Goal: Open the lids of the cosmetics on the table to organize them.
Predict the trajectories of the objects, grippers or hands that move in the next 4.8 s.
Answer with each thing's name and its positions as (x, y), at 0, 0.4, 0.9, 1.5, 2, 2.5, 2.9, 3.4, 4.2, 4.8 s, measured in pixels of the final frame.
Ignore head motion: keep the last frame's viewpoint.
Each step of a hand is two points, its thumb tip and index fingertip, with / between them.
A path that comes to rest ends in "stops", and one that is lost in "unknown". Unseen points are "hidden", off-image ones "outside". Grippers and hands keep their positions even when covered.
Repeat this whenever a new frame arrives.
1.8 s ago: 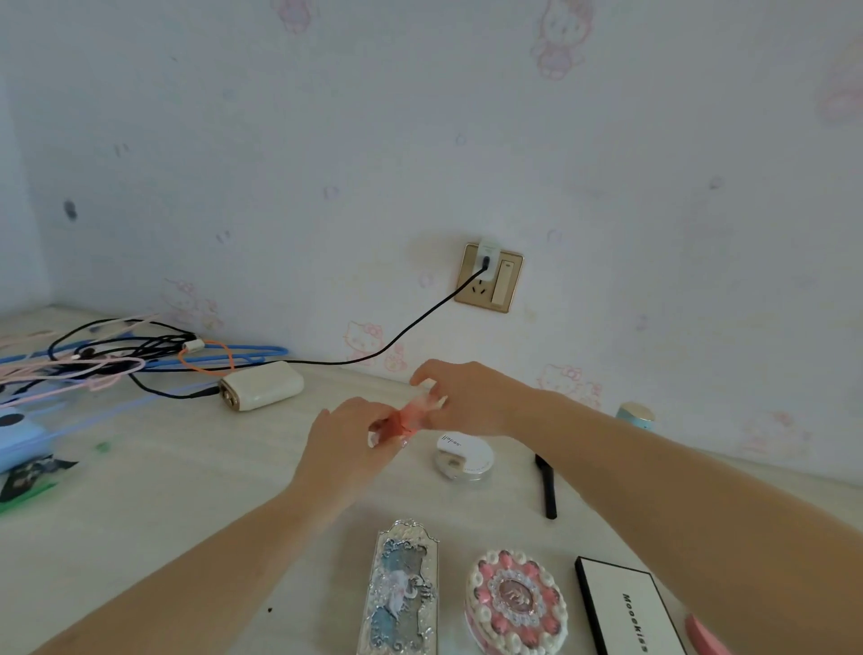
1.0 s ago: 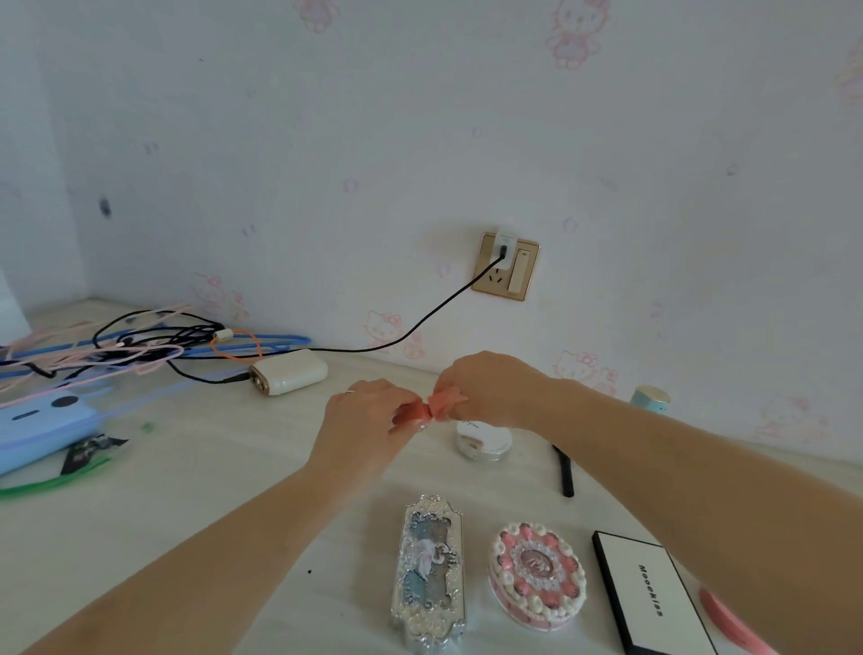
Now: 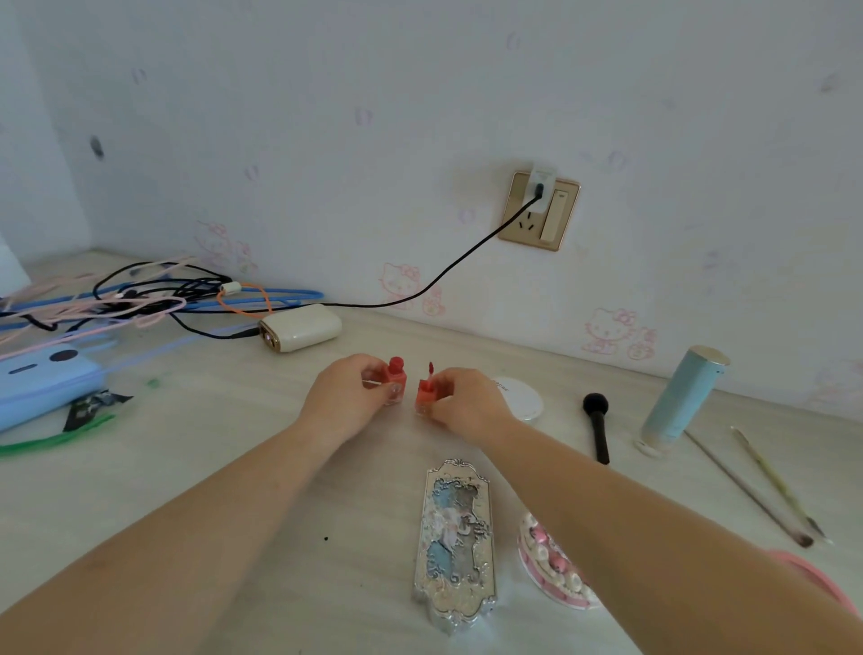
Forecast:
round white and silver powder compact: (516, 400) (516, 400) (516, 400) (509, 399) (548, 408) (552, 382) (548, 391) (530, 384) (529, 406) (495, 403)
left hand: (400, 387)/(392, 376) (400, 378)/(368, 335) (493, 413)/(500, 390) (508, 409)/(481, 359) (535, 386)/(537, 394) (531, 366)/(559, 373) (559, 385)/(572, 381) (537, 386)/(535, 376) (501, 429)/(504, 411) (496, 385)/(475, 393)
right hand: (419, 397)/(420, 391) (418, 397)/(429, 364) (533, 384)/(545, 356) (504, 402)/(505, 384) (548, 443)/(530, 352) (538, 390)/(541, 338) (549, 397)/(530, 365) (547, 390)/(533, 385) (598, 361)/(562, 335) (552, 360)/(531, 340)

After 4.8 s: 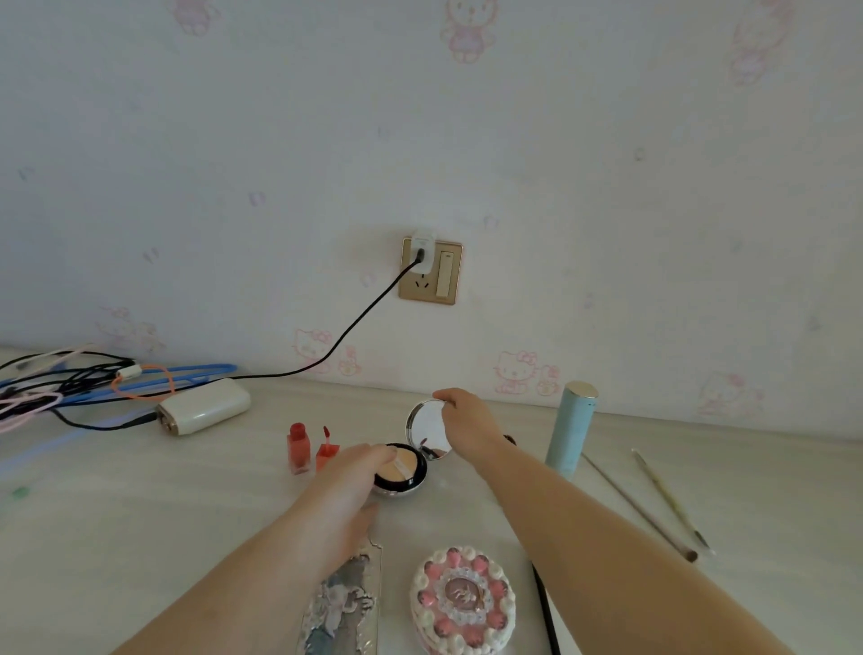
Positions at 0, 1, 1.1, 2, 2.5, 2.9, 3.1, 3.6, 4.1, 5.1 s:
round white and silver powder compact: (409, 458) (423, 446) (406, 456) stops
black powder brush: (510, 440) (510, 440) (510, 440) (510, 452) (504, 449) (442, 506) outside outside outside outside
thin beige eyeshadow brush: (639, 505) (639, 505) (639, 505) (614, 479) (647, 485) (607, 482) (457, 562) outside outside outside
left hand: (397, 442)/(384, 452) (424, 448)/(428, 440) (450, 463)/(454, 453) (515, 481)/(492, 435) (498, 471)/(490, 437) (412, 554)/(427, 522) outside outside outside outside
right hand: (454, 408)/(437, 391) (469, 434)/(474, 395) (494, 461)/(493, 419) (653, 501)/(625, 454) (645, 495)/(641, 461) (622, 515)/(591, 473) (482, 591)/(458, 561) outside outside outside/(359, 652)

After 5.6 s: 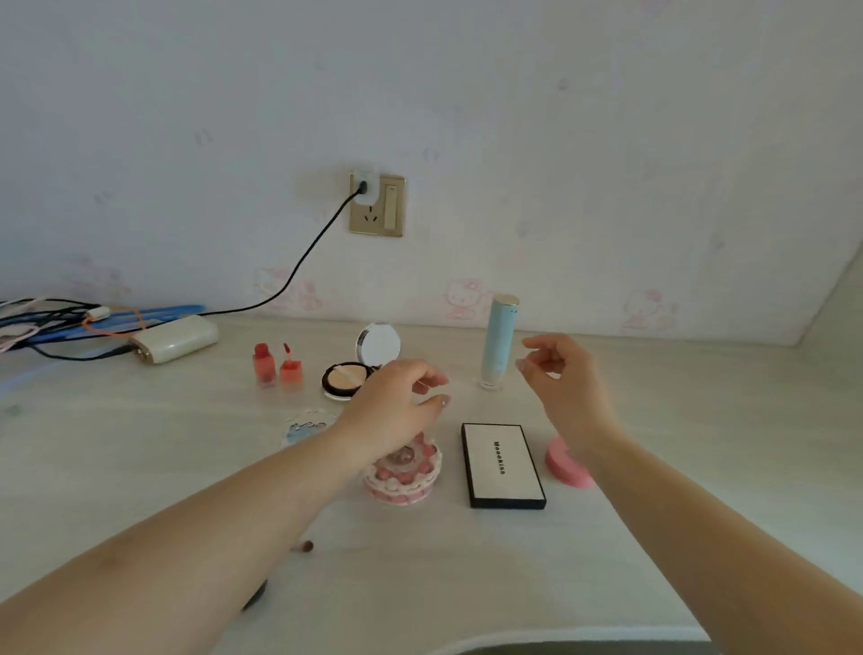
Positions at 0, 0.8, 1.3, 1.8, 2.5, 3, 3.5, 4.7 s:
light blue pump bottle: (495, 358) (485, 346) (451, 331) (423, 353) (426, 347) stops
light blue cap with gold top: (503, 315) (495, 308) (487, 256) (472, 349) (459, 369) stops
slim yellow makeup pen: (580, 384) (580, 384) (580, 384) (580, 384) (580, 384) (580, 384) (590, 398) (574, 420)
left hand: (448, 395)/(448, 380) (496, 344)/(483, 337) (465, 333)/(447, 328) (436, 354)/(421, 350) (438, 350)/(419, 341) (479, 395)/(469, 369) (577, 390)/(597, 371) (556, 433)/(558, 421)
right hand: (517, 361)/(521, 346) (477, 321)/(504, 308) (476, 268)/(483, 260) (471, 348)/(468, 321) (453, 373)/(456, 342) (573, 362)/(586, 340) (593, 410)/(596, 404) (587, 426)/(567, 416)

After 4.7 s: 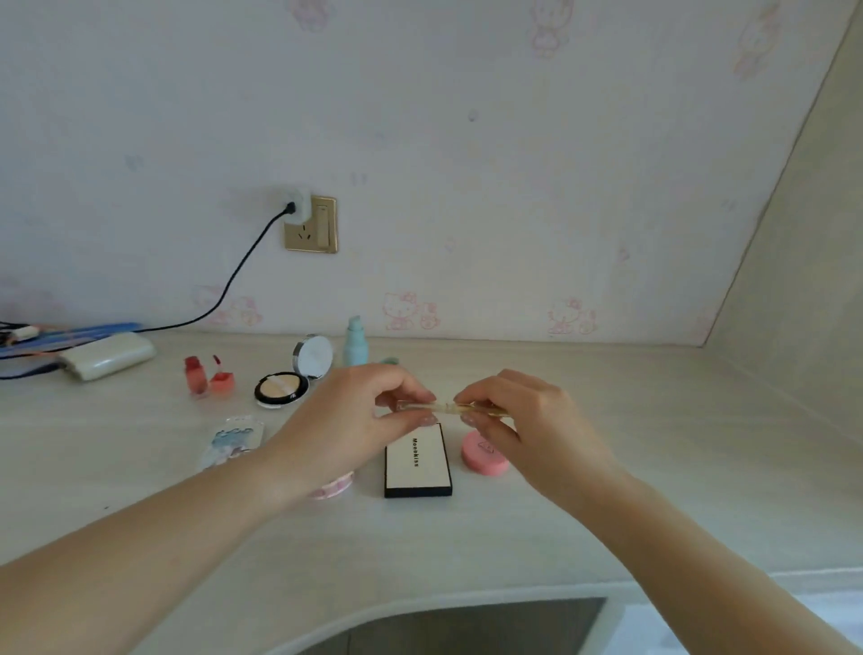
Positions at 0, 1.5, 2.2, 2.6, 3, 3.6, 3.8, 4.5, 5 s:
slim yellow makeup pen: (456, 408) (88, 648) outside (32, 651) (34, 634) stops
clear makeup pen cap: (415, 406) outside outside outside outside stops
ornate silver eyeshadow palette: (232, 442) (232, 442) (232, 442) (232, 442) (232, 442) (227, 458) (215, 429) (152, 407) (138, 418)
left hand: (439, 420)/(439, 409) outside outside outside (36, 525)/(42, 493) (223, 459)/(193, 481) (198, 423)/(219, 412) (150, 379)/(200, 379) (144, 409)/(170, 406)
right hand: (465, 412)/(454, 405) (173, 627)/(148, 602) (183, 623)/(168, 579) (159, 620)/(150, 568) (216, 476)/(236, 425) (187, 503)/(243, 455) (178, 479)/(224, 430) (149, 404)/(162, 419) (214, 390)/(183, 392)

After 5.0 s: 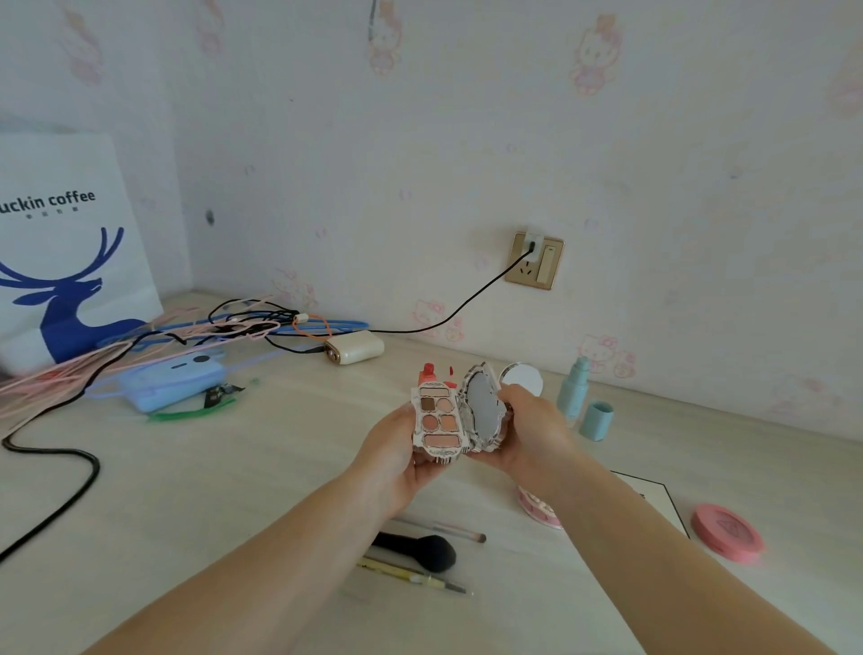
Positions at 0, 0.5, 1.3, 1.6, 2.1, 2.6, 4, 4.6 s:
ornate silver eyeshadow palette: (454, 416) (435, 439) (423, 453) (437, 457) stops
pink cake-shaped compact: (538, 508) (538, 508) (538, 508) (538, 508) (558, 485) (555, 471) (574, 452) (542, 460)
left hand: (434, 406)/(453, 408) (392, 422)/(379, 406) (412, 411)/(390, 398) (480, 410)/(484, 403) (565, 490)/(545, 437) (547, 474)/(537, 433) (519, 435)/(556, 446) (513, 462)/(511, 456)
right hand: (491, 404)/(474, 400) (468, 412)/(444, 416) (465, 435)/(449, 441) (557, 409)/(545, 389) (538, 515)/(544, 441) (531, 487)/(545, 436) (648, 428)/(617, 432) (597, 425)/(577, 429)

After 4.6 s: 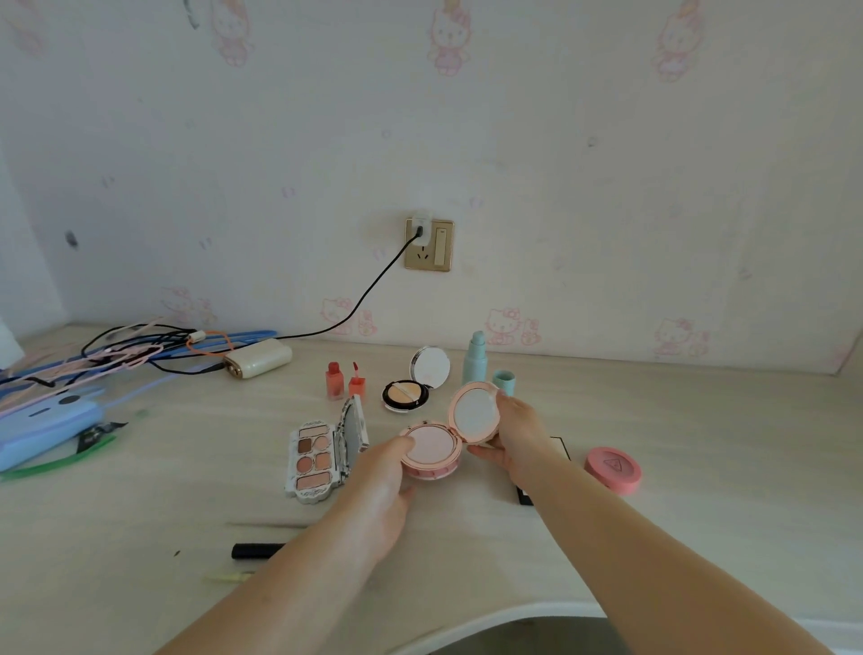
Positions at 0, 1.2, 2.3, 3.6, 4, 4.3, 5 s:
pink cake-shaped compact: (444, 438) (459, 425) (436, 444) stops
black and cream rectangular Moonkiss palette: (543, 470) (543, 470) (562, 446) (582, 466) (556, 468) (546, 460) (559, 457)
left hand: (413, 446)/(416, 440) (454, 446)/(467, 423) (559, 445)/(590, 459) (541, 465)/(565, 451) (530, 474)/(535, 468) (520, 470)/(524, 454) (532, 465)/(546, 438)
right hand: (493, 395)/(477, 402) (506, 402)/(516, 377) (566, 471)/(567, 431) (639, 450)/(618, 416) (606, 434)/(581, 411) (596, 421)/(569, 411) (604, 414)/(587, 406)

